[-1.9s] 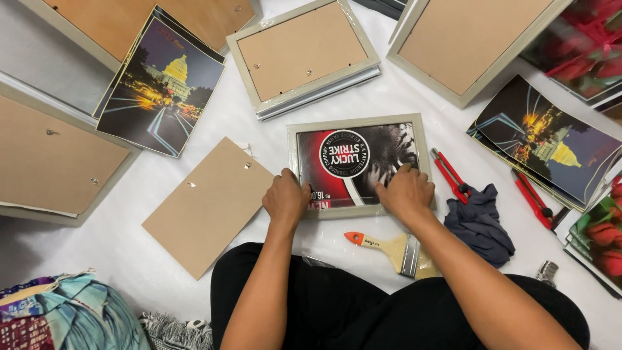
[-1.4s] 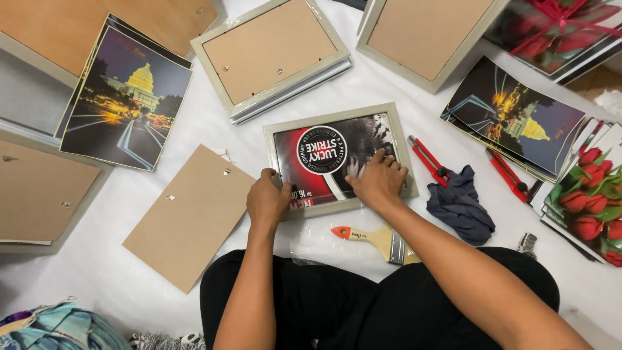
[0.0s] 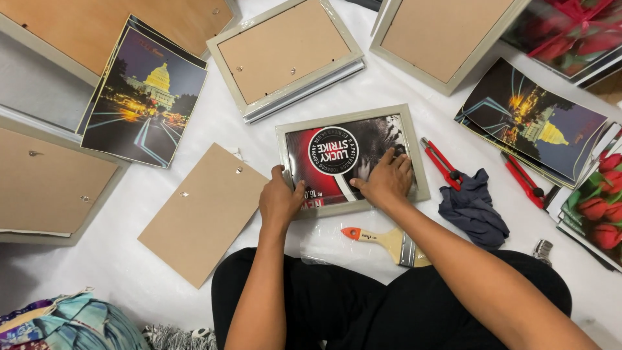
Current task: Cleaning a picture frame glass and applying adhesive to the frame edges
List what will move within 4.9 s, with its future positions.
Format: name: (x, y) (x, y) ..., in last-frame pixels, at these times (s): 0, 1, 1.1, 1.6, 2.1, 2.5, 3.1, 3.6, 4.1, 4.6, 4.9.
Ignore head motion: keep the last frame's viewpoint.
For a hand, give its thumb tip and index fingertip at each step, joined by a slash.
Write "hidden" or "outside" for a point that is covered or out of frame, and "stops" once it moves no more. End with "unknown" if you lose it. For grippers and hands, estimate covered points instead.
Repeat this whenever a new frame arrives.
double-sided Lucky Strike and Capitol print: (347, 162) (358, 157) (360, 156) (350, 153) (351, 152) (353, 153) (352, 156) (383, 139) (369, 105) (321, 107) (332, 123)
left hand: (302, 184)/(283, 171) (301, 181)/(282, 174) (300, 181)/(283, 175) (295, 188)/(282, 173) (292, 186)/(281, 175) (303, 184)/(286, 169) (297, 191)/(291, 169) (295, 190)/(291, 167) (306, 176)/(279, 152) (270, 157)/(274, 149) (271, 154)/(271, 151)
right hand: (353, 182)/(393, 149) (405, 147)/(405, 142) (414, 148)/(410, 143) (401, 154)/(404, 149) (406, 154)/(408, 145) (401, 159)/(407, 147) (405, 163)/(408, 149) (442, 143)/(439, 136) (435, 131)/(429, 124) (432, 110)/(433, 91) (400, 123)/(402, 120)

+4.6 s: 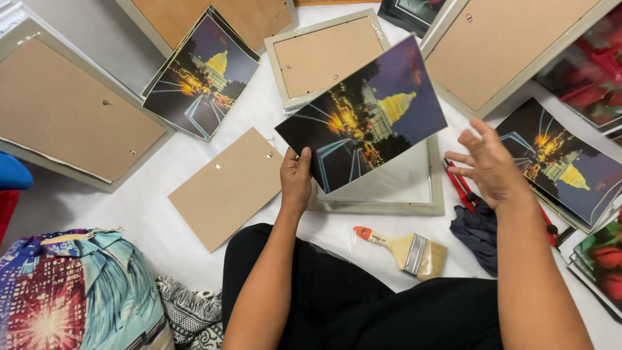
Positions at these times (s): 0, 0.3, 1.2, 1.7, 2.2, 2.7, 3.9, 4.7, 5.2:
double-sided Lucky Strike and Capitol print: (363, 117) (369, 134) (197, 87) (214, 101) stops
wooden paintbrush with orange tip: (403, 250) (403, 250) (403, 250) (403, 250) (403, 250) (406, 237) (535, 149) (561, 164) (577, 185)
clear plastic brush wrapper: (369, 244) (369, 244) (369, 244) (369, 244) (380, 228) (386, 227) (412, 245) (405, 239) (418, 254)
left hand: (308, 152)/(313, 146) (308, 150)/(308, 148) (193, 137)/(177, 135) (310, 179)/(290, 157) (372, 250)/(372, 240) (377, 230)/(373, 227) (387, 251)/(390, 247) (385, 270)/(388, 248) (403, 274)/(408, 257)
right hand: (466, 134)/(468, 122) (432, 144)/(434, 142) (418, 147)/(417, 147) (422, 178)/(422, 182) (453, 234)/(457, 243) (420, 254)/(426, 233) (521, 168)/(531, 163) (523, 161)/(541, 153) (526, 178)/(547, 164)

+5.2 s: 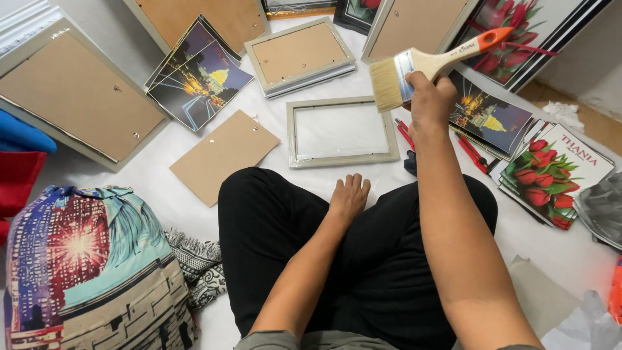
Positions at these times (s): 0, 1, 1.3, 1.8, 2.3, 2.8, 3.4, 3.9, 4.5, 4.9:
wooden paintbrush with orange tip: (429, 66) (386, 71) (394, 92) (383, 99) (358, 77) (328, 94) (339, 89) (318, 106) (326, 104) (341, 109)
clear plastic brush wrapper: (373, 183) (351, 184) (368, 191) (355, 201) stops
left hand: (360, 191)/(364, 181) (356, 197)/(356, 182) (361, 204)/(353, 179) (364, 181)/(351, 164) (300, 96)/(290, 92) (294, 117)/(284, 116) (298, 124)/(286, 122) stops
right hand: (408, 73)/(423, 69) (377, 86)/(382, 79) (385, 102)/(388, 96) (375, 101)/(378, 98) (355, 82)/(356, 67) (328, 101)/(327, 92) (333, 101)/(334, 93) (321, 113)/(318, 103) (332, 111)/(327, 106) (346, 115)/(341, 112)

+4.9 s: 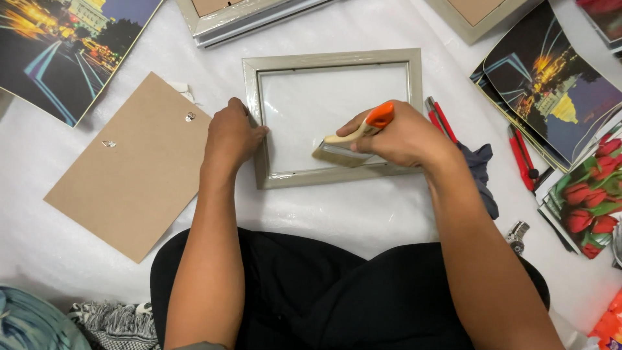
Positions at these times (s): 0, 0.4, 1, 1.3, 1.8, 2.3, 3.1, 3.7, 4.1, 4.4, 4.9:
wooden paintbrush with orange tip: (352, 142) (385, 132) (315, 129) (305, 143) (323, 107) (308, 113) (308, 102) (424, 68) (424, 94) (419, 114) (375, 114)
left hand: (262, 131)/(243, 119) (261, 130)/(241, 118) (261, 122)/(244, 114) (260, 116)/(245, 111) (257, 114)/(246, 109) (258, 115)/(247, 110) (270, 123)/(254, 112) (274, 127)/(245, 96) (272, 126)/(245, 97) stops
right hand: (358, 151)/(346, 133) (391, 143)/(382, 124) (313, 131)/(317, 112) (309, 135)/(312, 121) (322, 110)/(327, 100) (321, 110)/(324, 107) (326, 97)/(329, 88) (437, 73)/(432, 62) (442, 94)/(433, 86) (431, 114)/(424, 113) (383, 118)/(379, 111)

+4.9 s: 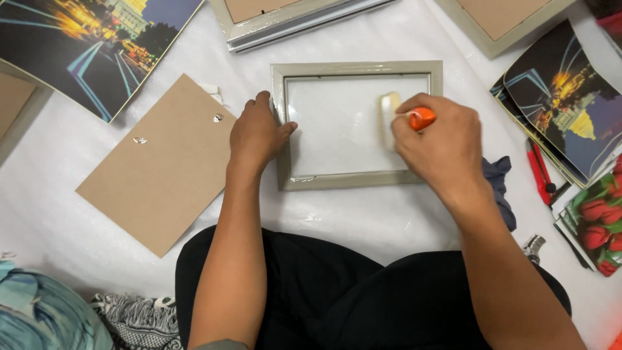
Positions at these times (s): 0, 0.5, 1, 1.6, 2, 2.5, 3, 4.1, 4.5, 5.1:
wooden paintbrush with orange tip: (398, 121) (343, 140) (329, 134) (323, 111) (433, 87) (458, 87) (411, 94) (337, 113) (427, 91) (435, 99)
left hand: (291, 127)/(264, 100) (285, 116)/(260, 92) (276, 107)/(251, 84) (277, 110)/(258, 89) stops
right hand: (406, 125)/(402, 118) (348, 150)/(338, 144) (343, 127)/(340, 123) (342, 107)/(340, 97) (445, 87)/(441, 79) (471, 83)/(465, 82) (427, 87)/(424, 85) (359, 111)/(357, 100) (443, 90)/(438, 82) (440, 96)/(439, 102)

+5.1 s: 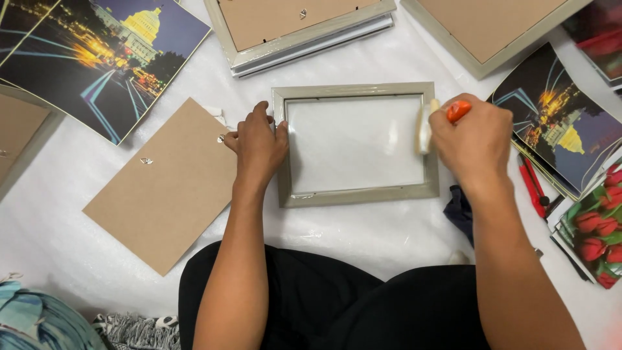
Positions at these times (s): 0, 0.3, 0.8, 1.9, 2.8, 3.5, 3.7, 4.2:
wooden paintbrush with orange tip: (434, 120) (338, 154) (341, 155) (444, 157) (327, 163) (325, 172) (389, 148) (451, 114)
left hand: (283, 126)/(266, 108) (281, 127)/(264, 108) (281, 128)/(265, 109) (283, 124)/(266, 108) (280, 119)/(263, 102) (280, 115)/(263, 97) (281, 113)/(264, 95) (284, 117)/(268, 99)
right hand: (439, 117)/(439, 122) (358, 153)/(354, 145) (366, 158)/(357, 146) (452, 144)/(448, 146) (338, 161)/(340, 146) (344, 175)/(339, 163) (399, 152)/(397, 141) (463, 126)/(461, 109)

